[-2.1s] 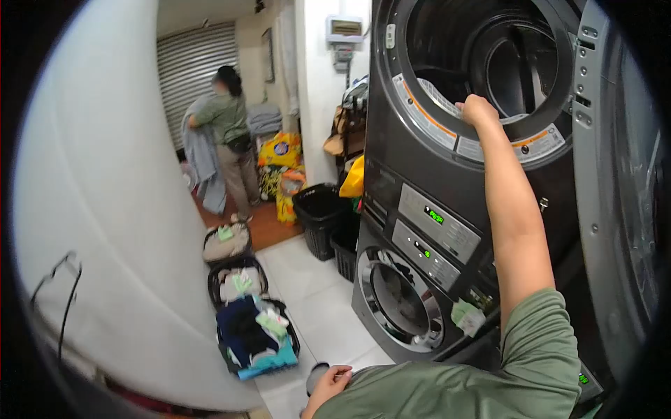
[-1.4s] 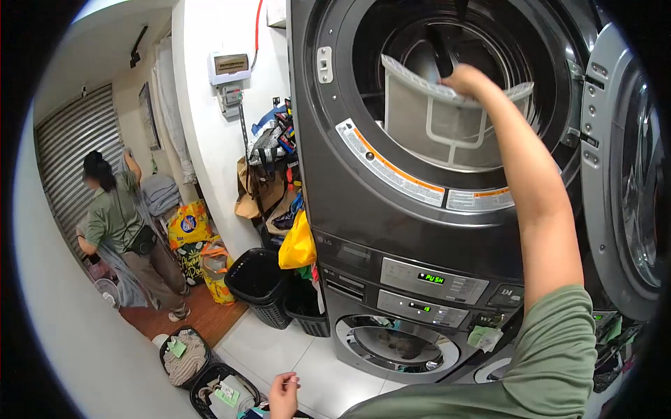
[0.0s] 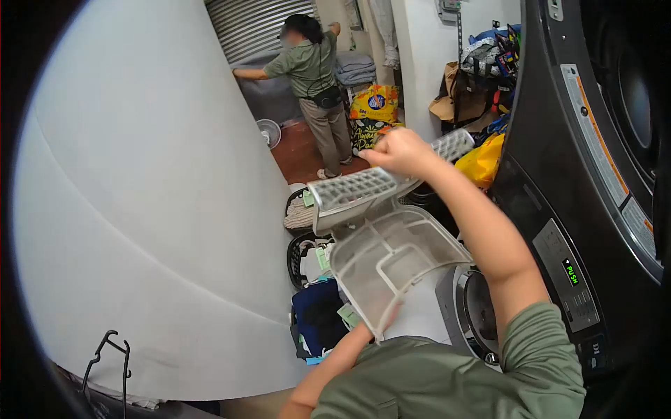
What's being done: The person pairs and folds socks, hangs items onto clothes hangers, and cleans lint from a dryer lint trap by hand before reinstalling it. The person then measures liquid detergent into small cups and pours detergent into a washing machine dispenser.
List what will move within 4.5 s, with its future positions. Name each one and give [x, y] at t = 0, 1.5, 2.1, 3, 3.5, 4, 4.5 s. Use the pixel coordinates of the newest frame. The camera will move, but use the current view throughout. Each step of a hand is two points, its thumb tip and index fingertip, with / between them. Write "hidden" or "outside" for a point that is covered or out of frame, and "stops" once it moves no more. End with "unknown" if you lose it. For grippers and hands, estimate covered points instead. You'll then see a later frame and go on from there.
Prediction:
white mesh lint filter: [390, 236] [383, 262] [387, 259] [392, 264] [391, 264] [396, 256] [393, 258]
clump of gray lint: hidden [400, 236] [391, 270] [410, 282] [429, 301] [411, 225] [389, 264]
left hand: [391, 296]/[389, 292] [295, 250]/[302, 236] [298, 254]/[309, 237] [296, 256]/[303, 240] [299, 254]/[306, 239] [301, 252]/[310, 235] [298, 253]/[311, 236]
right hand: [365, 159]/[384, 165] [396, 251]/[396, 243] [397, 285]/[388, 282] [423, 290]/[413, 285] [427, 313]/[425, 306] [411, 241]/[407, 226] [398, 282]/[390, 274]

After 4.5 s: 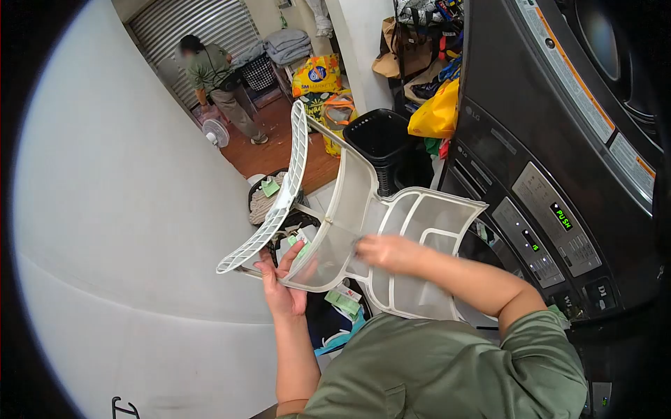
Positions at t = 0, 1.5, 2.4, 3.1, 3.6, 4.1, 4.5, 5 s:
white mesh lint filter: [359, 241] [366, 241] [464, 213] hidden hidden [639, 107] hidden hidden
clump of gray lint: [358, 246] hidden [556, 217] hidden hidden hidden hidden [505, 340]
left hand: [253, 264]/[264, 239] [266, 281]/[271, 259] [408, 251]/[416, 229] unknown
right hand: [372, 263]/[361, 257] [450, 238]/[444, 230] [555, 213]/[552, 206] unknown

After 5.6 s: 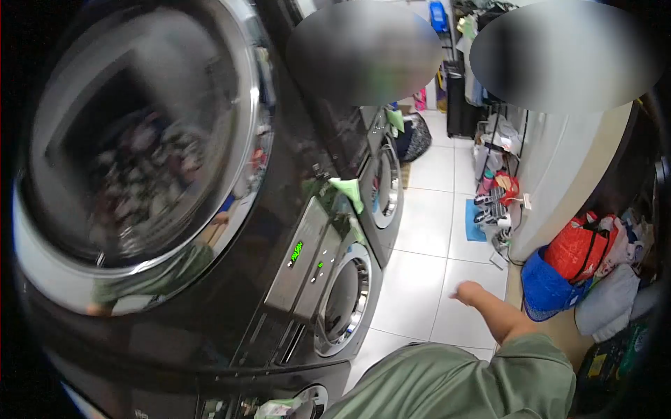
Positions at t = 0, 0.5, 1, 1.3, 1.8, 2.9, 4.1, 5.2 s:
left hand: [265, 378]/[261, 381] [358, 230]/[357, 239] [403, 126]/[402, 132] [412, 108]/[412, 113] [399, 89]/[399, 92] [392, 74]/[391, 79] [348, 83]/[347, 85] [322, 38]/[321, 37]
right hand: [448, 298]/[462, 299] [416, 213]/[414, 211] [470, 136]/[474, 141] [447, 101]/[447, 105] [426, 63]/[425, 64] [398, 44]/[397, 45] [315, 43]/[314, 45] [324, 45]/[326, 46]

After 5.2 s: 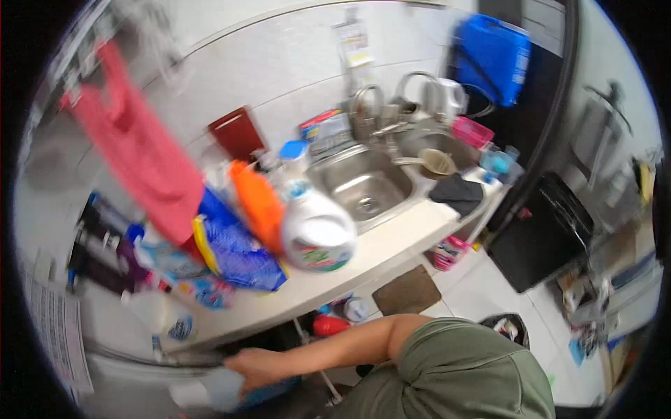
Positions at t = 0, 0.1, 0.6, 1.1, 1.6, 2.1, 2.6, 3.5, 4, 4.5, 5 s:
translucent bottle of blue detergent: [239, 388] [309, 365] [520, 244] [530, 203] [538, 185] [557, 161] [565, 139] [529, 129] [541, 140] [547, 137] [562, 148]
white bottle cap: [189, 394] [268, 389] [491, 239] [523, 182] [480, 164] [468, 185] stops
small clear measuring cup: [466, 127] [466, 127] [466, 127] [466, 127] [466, 127] [466, 127] [474, 119] [396, 185] [360, 177] [378, 127] [348, 140]
left hand: outside/[202, 410] [270, 397]/[257, 383] [506, 227]/[499, 217] [520, 190]/[519, 181] [486, 165]/[478, 158] [476, 129]/[466, 121] [480, 124]/[473, 111] [392, 172]/[389, 177] [351, 173]/[365, 173] [391, 128]/[380, 129] [360, 139]/[350, 140]
right hand: [243, 396]/[234, 371] [313, 386]/[301, 359] [506, 264]/[510, 251] [525, 227]/[532, 217] [533, 204]/[543, 200] [554, 187]/[562, 170] [564, 168]/[567, 150] [533, 146]/[530, 121] [545, 156]/[545, 133] [552, 160]/[557, 139] [564, 173]/[573, 157]

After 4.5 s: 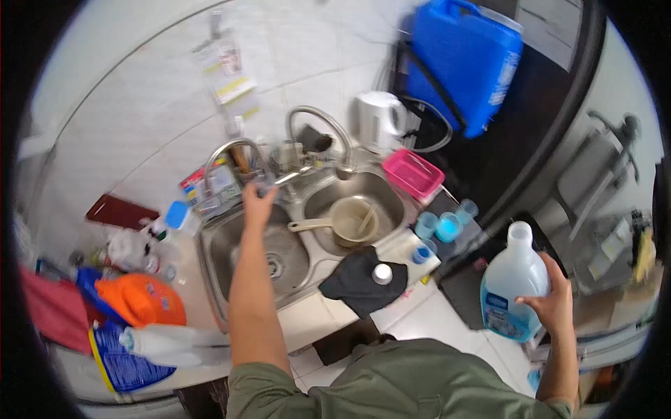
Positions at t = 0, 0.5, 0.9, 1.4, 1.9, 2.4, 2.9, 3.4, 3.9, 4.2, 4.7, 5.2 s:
translucent bottle of blue detergent: [514, 290] [532, 306] [531, 308] [527, 309] [517, 309] [513, 307] [514, 305] [516, 292] [479, 288] [455, 281] [433, 274] [425, 281]
small clear measuring cup: [261, 188] [220, 212] [218, 228] [231, 236] [218, 232] [230, 235] [272, 212] [263, 258] [319, 256] [335, 259] [341, 259] [333, 253]
left hand: [275, 191]/[264, 191] [233, 211]/[223, 212] [229, 223]/[222, 230] [226, 230]/[227, 228] [229, 232]/[204, 221] [224, 231]/[233, 226] [269, 200]/[272, 196] [252, 240]/[260, 241] [297, 259]/[315, 251] [314, 266]/[320, 252] [350, 276]/[327, 251] [346, 268]/[316, 255]
right hand: [510, 307]/[538, 257] [527, 316]/[555, 279] [527, 316]/[555, 283] [525, 316]/[555, 282] [519, 315]/[548, 277] [514, 313]/[545, 275] [513, 314]/[545, 276] [509, 304]/[530, 255] [472, 302]/[473, 241] [439, 292]/[431, 231] [414, 284]/[404, 227] [408, 289]/[397, 233]

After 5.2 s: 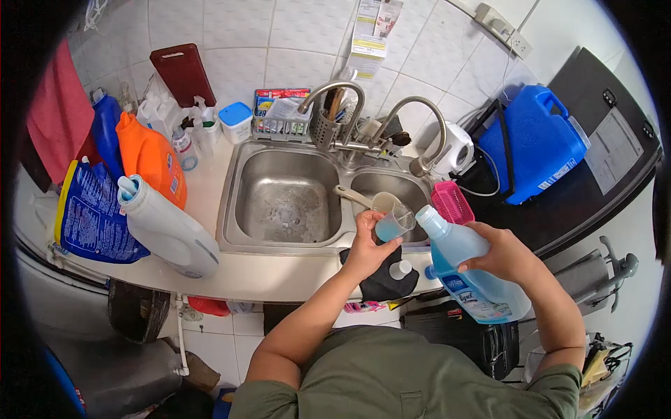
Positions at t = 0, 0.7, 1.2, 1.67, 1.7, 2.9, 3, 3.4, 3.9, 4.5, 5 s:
translucent bottle of blue detergent: [475, 272] [470, 268] [463, 278] [464, 289] [463, 290] [471, 333] [468, 339] [458, 348] [395, 357] [236, 235] [178, 141]
white bottle cap: [401, 269] [401, 269] [401, 269] [401, 269] [401, 269] [401, 269] [409, 273] [453, 290] [370, 335] [228, 128] [164, 105]
small clear measuring cup: [394, 223] [395, 223] [394, 229] [393, 238] [392, 239] [401, 267] [398, 266] [386, 262] stops
left hand: [399, 241]/[381, 217] [400, 241]/[382, 217] [401, 246]/[385, 221] [400, 256]/[383, 229] [399, 256]/[383, 229] [411, 280]/[419, 248] [415, 278]/[427, 260] [462, 300]/[458, 288] [374, 347]/[367, 324] [158, 174]/[167, 87] [107, 194]/[110, 205]
right hand: [463, 272]/[468, 228] [460, 270]/[466, 224] [454, 281]/[463, 237] [452, 289]/[460, 249] [452, 289]/[461, 249] [464, 343]/[490, 312] [461, 349]/[486, 320] [449, 360]/[471, 332] [391, 374]/[407, 335] [225, 249]/[272, 175] [172, 163]/[204, 131]

